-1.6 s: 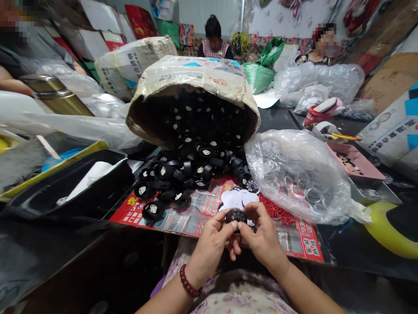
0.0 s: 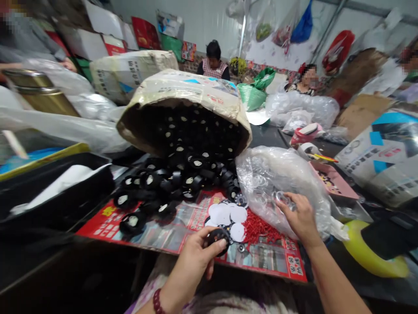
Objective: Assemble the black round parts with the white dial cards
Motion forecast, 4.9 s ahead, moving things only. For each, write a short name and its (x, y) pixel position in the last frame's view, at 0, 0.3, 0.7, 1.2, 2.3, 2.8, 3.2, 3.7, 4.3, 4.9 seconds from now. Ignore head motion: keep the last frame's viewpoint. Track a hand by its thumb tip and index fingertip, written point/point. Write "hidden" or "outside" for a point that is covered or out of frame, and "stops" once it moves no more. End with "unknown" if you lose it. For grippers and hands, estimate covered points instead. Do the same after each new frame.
black round gauge housing with dial: (217, 240) (224, 240) (227, 251) (221, 253) hidden hidden hidden hidden hidden hidden
black round gauge housing: (133, 224) (133, 224) (133, 224) (133, 224) (133, 224) (174, 225) (193, 228) (210, 233) (214, 245) (219, 250)
round dial card, black face and white back: hidden hidden hidden hidden hidden hidden (237, 214) (216, 234) (215, 245) (210, 239)
clear round plastic cover: (283, 201) (226, 239) (227, 248) (221, 247) hidden hidden hidden hidden hidden hidden
left hand: (227, 240)/(224, 236) (221, 233)/(228, 230) (231, 252)/(234, 239) (218, 260)/(226, 240) (70, 278)/(65, 256) (173, 235)/(172, 209) (195, 218)/(193, 228) (205, 226)/(211, 230) (220, 250)/(221, 238) (223, 260)/(226, 242)
right hand: (276, 203)/(280, 198) (231, 249)/(227, 231) (232, 249)/(226, 238) (218, 254)/(214, 247) (206, 271)/(201, 270) (247, 231)/(244, 235) (237, 212)/(235, 209) (219, 233)/(215, 233) (218, 240)/(215, 248) (226, 248)/(221, 256)

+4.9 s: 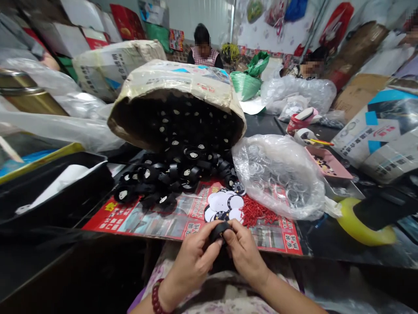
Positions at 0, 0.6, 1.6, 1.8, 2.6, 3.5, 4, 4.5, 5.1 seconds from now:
black round gauge housing: (219, 232) (205, 219) (222, 219) (222, 219) (220, 220) (219, 218) (219, 218) (220, 221) (222, 220)
round dial card, black face and white back: (210, 222) (206, 218) (221, 217) (221, 218) (219, 218) (218, 217) (218, 217) (220, 219) (221, 219)
left hand: (222, 239)/(225, 224) (204, 217)/(206, 224) (225, 223)/(222, 209) (225, 221)/(223, 208) (224, 221)/(224, 213) (223, 220)/(225, 210) (224, 219)/(223, 209) (223, 223)/(224, 213) (217, 213)/(224, 214)
right hand: (225, 228)/(221, 236) (261, 207)/(258, 213) (229, 222)/(225, 227) (227, 222)/(221, 224) (224, 223)/(227, 210) (226, 220)/(221, 223) (227, 220)/(223, 223) (224, 224)/(228, 210) (232, 211)/(231, 210)

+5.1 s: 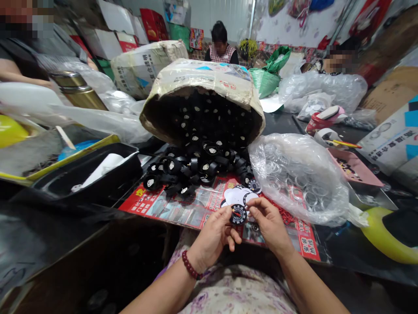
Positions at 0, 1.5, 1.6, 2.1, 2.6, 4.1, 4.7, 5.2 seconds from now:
black round gauge housing: (238, 215) (227, 218) (225, 218) (234, 219) (239, 224) hidden hidden hidden
black round gauge housing: (186, 192) (186, 192) (186, 192) (186, 192) (186, 192) (186, 194) (210, 206) (220, 219)
round dial card, black face and white back: (238, 214) (228, 217) (225, 217) hidden hidden hidden hidden hidden
round dial card, black face and white back: hidden hidden hidden hidden hidden hidden (253, 203) (232, 214)
clear round plastic cover: hidden (306, 195) (307, 198) (243, 215) (239, 220) hidden hidden hidden
left hand: (235, 207)/(241, 209) (233, 214)/(230, 210) (231, 212)/(230, 210) (244, 226)/(241, 211) (245, 229)/(245, 217) (186, 200)/(183, 185) (213, 208)/(215, 198) (221, 216)/(217, 214)
right hand: (250, 207)/(248, 206) (310, 198)/(307, 201) (311, 197)/(308, 198) (251, 212)/(245, 211) (247, 224)/(240, 216) (251, 210)/(252, 209) (260, 197)/(259, 202) (236, 222)/(232, 216)

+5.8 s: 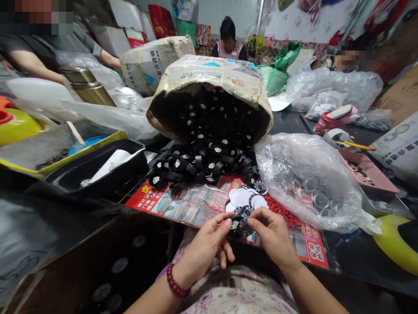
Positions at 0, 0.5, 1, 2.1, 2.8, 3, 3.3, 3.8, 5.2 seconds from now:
black round gauge housing: (236, 226) (239, 222) (244, 230) (238, 217) (238, 219) (239, 218) (243, 219) (245, 220) (245, 225)
round dial card, black face and white back: (242, 218) (242, 223) (242, 228) (235, 215) (236, 218) (238, 216) (240, 217) (243, 218) (242, 224)
left hand: (234, 219)/(236, 214) (237, 220)/(239, 214) (243, 233)/(241, 224) (236, 214)/(239, 211) (238, 218)/(234, 211) (241, 223)/(238, 208) (243, 224)/(241, 207) (245, 224)/(244, 210) (251, 224)/(245, 217)
right hand: (247, 218)/(250, 224) (248, 216)/(245, 218) (245, 237)/(237, 216) (259, 219)/(255, 220) (249, 221)/(247, 226) (248, 222)/(242, 224) (249, 224)/(243, 225) (245, 224)/(250, 213) (318, 204)/(316, 206)

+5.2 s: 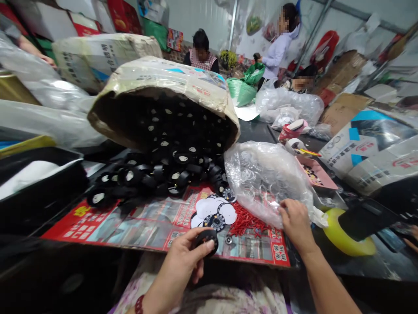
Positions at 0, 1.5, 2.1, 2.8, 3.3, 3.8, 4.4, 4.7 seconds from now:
black round gauge housing: (206, 242) (213, 257) (214, 255) (218, 272) (210, 253) hidden hidden hidden
black round gauge housing: hidden hidden hidden hidden hidden hidden (181, 180) (195, 225)
clear round plastic cover: (278, 207) (213, 252) (215, 251) (218, 266) (210, 248) hidden hidden hidden
left hand: (217, 239)/(212, 231) (220, 266)/(221, 250) (213, 262)/(214, 253) (220, 282)/(221, 272) (211, 253)/(213, 247) (137, 238)/(139, 228) (183, 185)/(182, 181) (187, 237)/(194, 224)
right hand: (281, 208)/(279, 210) (220, 257)/(212, 245) (217, 266)/(215, 242) (218, 280)/(212, 267) (211, 262)/(208, 239) (218, 230)/(217, 220) (222, 245)/(205, 236) (214, 215)/(219, 219)

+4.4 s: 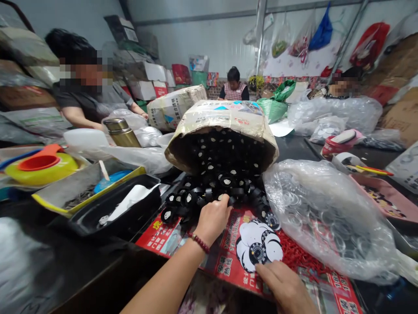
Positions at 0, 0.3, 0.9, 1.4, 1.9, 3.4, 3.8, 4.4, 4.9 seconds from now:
black round gauge housing: (227, 201) (245, 253) (243, 251) (251, 265) (256, 271) (260, 277) (256, 268) (254, 263) (260, 264)
round dial card, black face and white back: (258, 254) (260, 252) (257, 258) (256, 269) (260, 273) (263, 276) (257, 268) (255, 262) (260, 262)
left hand: (229, 207)/(227, 202) (239, 264)/(244, 251) (242, 253)/(244, 246) (255, 268)/(252, 256) (260, 275)/(254, 264) (265, 279)/(260, 267) (258, 264)/(257, 257) (256, 259)/(258, 263) (266, 269)/(263, 254)
right hand: (274, 281)/(256, 267) (265, 245)/(270, 250) (263, 253)/(266, 260) (258, 259)/(261, 271) (262, 269)/(256, 264) (265, 290)/(259, 286) (322, 275)/(321, 281) (270, 282)/(271, 288) (270, 271)/(263, 276)

